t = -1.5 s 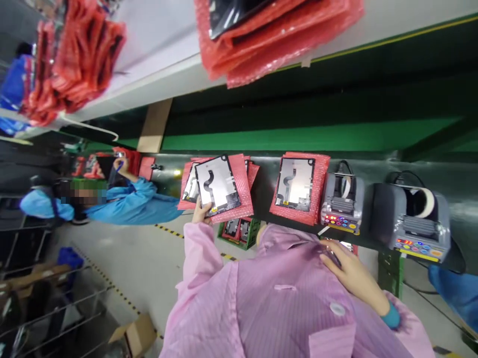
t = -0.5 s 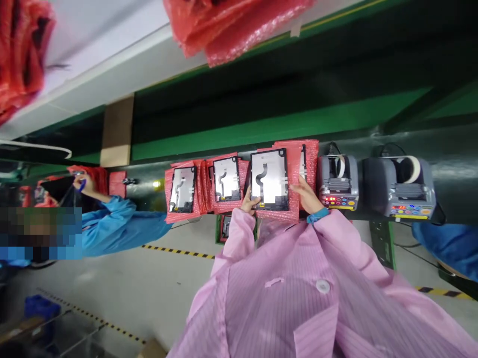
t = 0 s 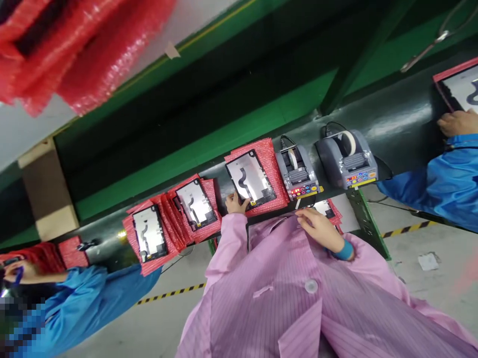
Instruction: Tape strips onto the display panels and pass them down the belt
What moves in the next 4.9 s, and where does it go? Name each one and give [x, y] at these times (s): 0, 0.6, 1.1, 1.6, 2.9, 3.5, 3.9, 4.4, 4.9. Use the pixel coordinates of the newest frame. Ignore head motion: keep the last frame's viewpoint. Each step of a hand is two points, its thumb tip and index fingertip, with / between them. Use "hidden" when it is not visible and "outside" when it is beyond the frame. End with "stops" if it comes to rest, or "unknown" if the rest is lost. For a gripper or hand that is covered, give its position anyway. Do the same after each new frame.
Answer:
left hand: [246, 199]/[237, 193] [283, 174]/[280, 166] [284, 164]/[285, 155] [288, 162]/[288, 156] [288, 162]/[287, 156] [294, 159]/[288, 160] [297, 158]/[292, 162] [301, 166]/[296, 164] [285, 156]/[283, 158]
right hand: [299, 219]/[295, 219] [292, 161]/[294, 160] [299, 160]/[293, 156] [299, 162]/[296, 166] [329, 198]/[327, 192] [325, 198]/[319, 193] [319, 207]/[313, 202] [315, 195]/[309, 192] [296, 233]/[289, 230]

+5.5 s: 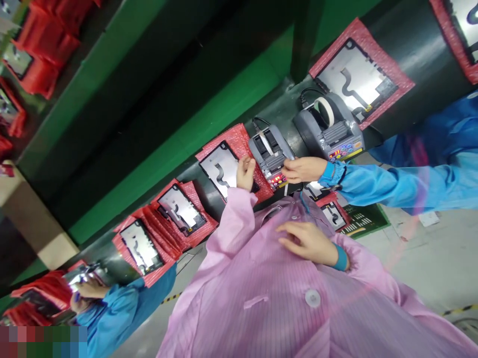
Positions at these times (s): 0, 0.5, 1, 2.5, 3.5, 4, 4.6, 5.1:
left hand: [253, 159]/[251, 157] [267, 168]/[260, 155] [274, 170]/[260, 155] unknown
right hand: [279, 240]/[276, 236] [296, 215]/[292, 214] [282, 222]/[278, 219] [286, 137]/[284, 131] [271, 146]/[277, 144] [313, 242]/[307, 271] [287, 243]/[288, 252] [299, 253]/[291, 261]

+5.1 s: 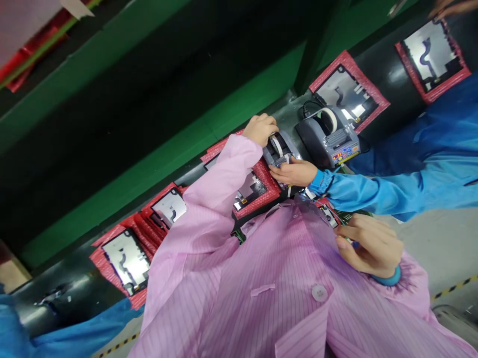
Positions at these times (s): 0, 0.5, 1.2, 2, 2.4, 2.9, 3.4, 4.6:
left hand: [271, 134]/[278, 135] [248, 143]/[250, 141] [247, 157]/[247, 153] [244, 157]/[246, 154] [223, 185]/[220, 183] [220, 197]/[214, 195] [231, 194]/[231, 190] [239, 189]/[230, 184]
right hand: [336, 234]/[331, 241] [314, 251]/[314, 253] [314, 257]/[314, 254] [320, 257]/[315, 253] [347, 262]/[336, 261] [290, 165]/[282, 165] [301, 165]/[291, 165] [347, 239]/[332, 245]

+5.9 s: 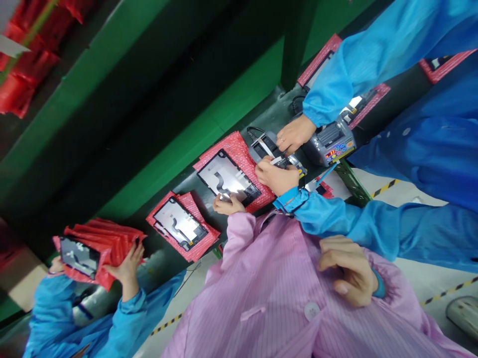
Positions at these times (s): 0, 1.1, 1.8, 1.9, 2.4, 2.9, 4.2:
left hand: [230, 196]/[221, 193] [244, 145]/[248, 140] [252, 146]/[254, 143] [250, 147]/[252, 143] [242, 169]/[241, 170] [249, 183]/[248, 184] [269, 190]/[261, 194]

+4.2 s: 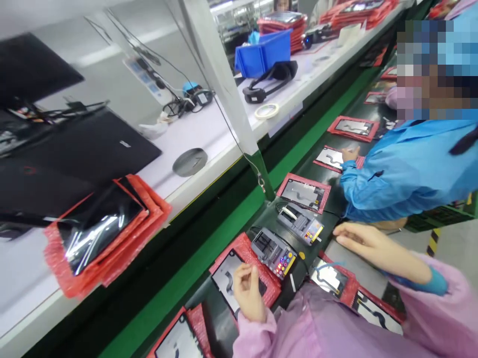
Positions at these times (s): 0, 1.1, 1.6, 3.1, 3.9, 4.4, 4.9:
white tape roll: [267, 111] [307, 226] [300, 234] [296, 239] [306, 238] [307, 235] [315, 245]
left hand: [254, 268]/[251, 274] [293, 235]/[302, 231] [291, 232]/[298, 229] [275, 236]/[283, 256] [281, 244]/[288, 265] [287, 253]/[290, 272] [323, 294]/[314, 293]
right hand: [335, 236]/[334, 236] [322, 223]/[318, 224] [314, 242]/[313, 245] [309, 257]/[305, 259] [318, 266]/[310, 263] [317, 257]/[313, 259] [323, 262]/[325, 270]

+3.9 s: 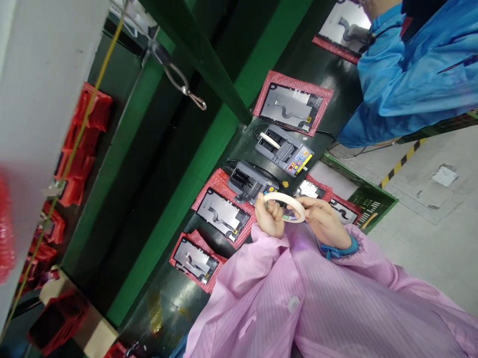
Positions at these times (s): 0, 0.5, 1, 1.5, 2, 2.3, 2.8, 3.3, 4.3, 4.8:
white tape roll: [285, 207] [287, 205] [301, 220] [270, 218] [242, 218] [229, 223] [205, 211] [206, 178] [219, 173] [222, 181]
left hand: [257, 187]/[267, 208] [262, 205]/[268, 218] [304, 243]/[294, 235] [288, 229]/[307, 224] [274, 216]/[282, 207] [271, 221]/[272, 211] [262, 214]/[258, 198] [237, 179]/[237, 174] [240, 181]/[232, 177] [230, 169]/[232, 178]
right hand: [302, 214]/[292, 212] [303, 203]/[297, 202] [308, 208]/[310, 211] [300, 227]/[297, 231] [292, 233]/[289, 241] [296, 240]/[291, 249] [269, 233]/[265, 212] [249, 193]/[249, 187] [253, 194]/[250, 196] [251, 199]/[249, 196]

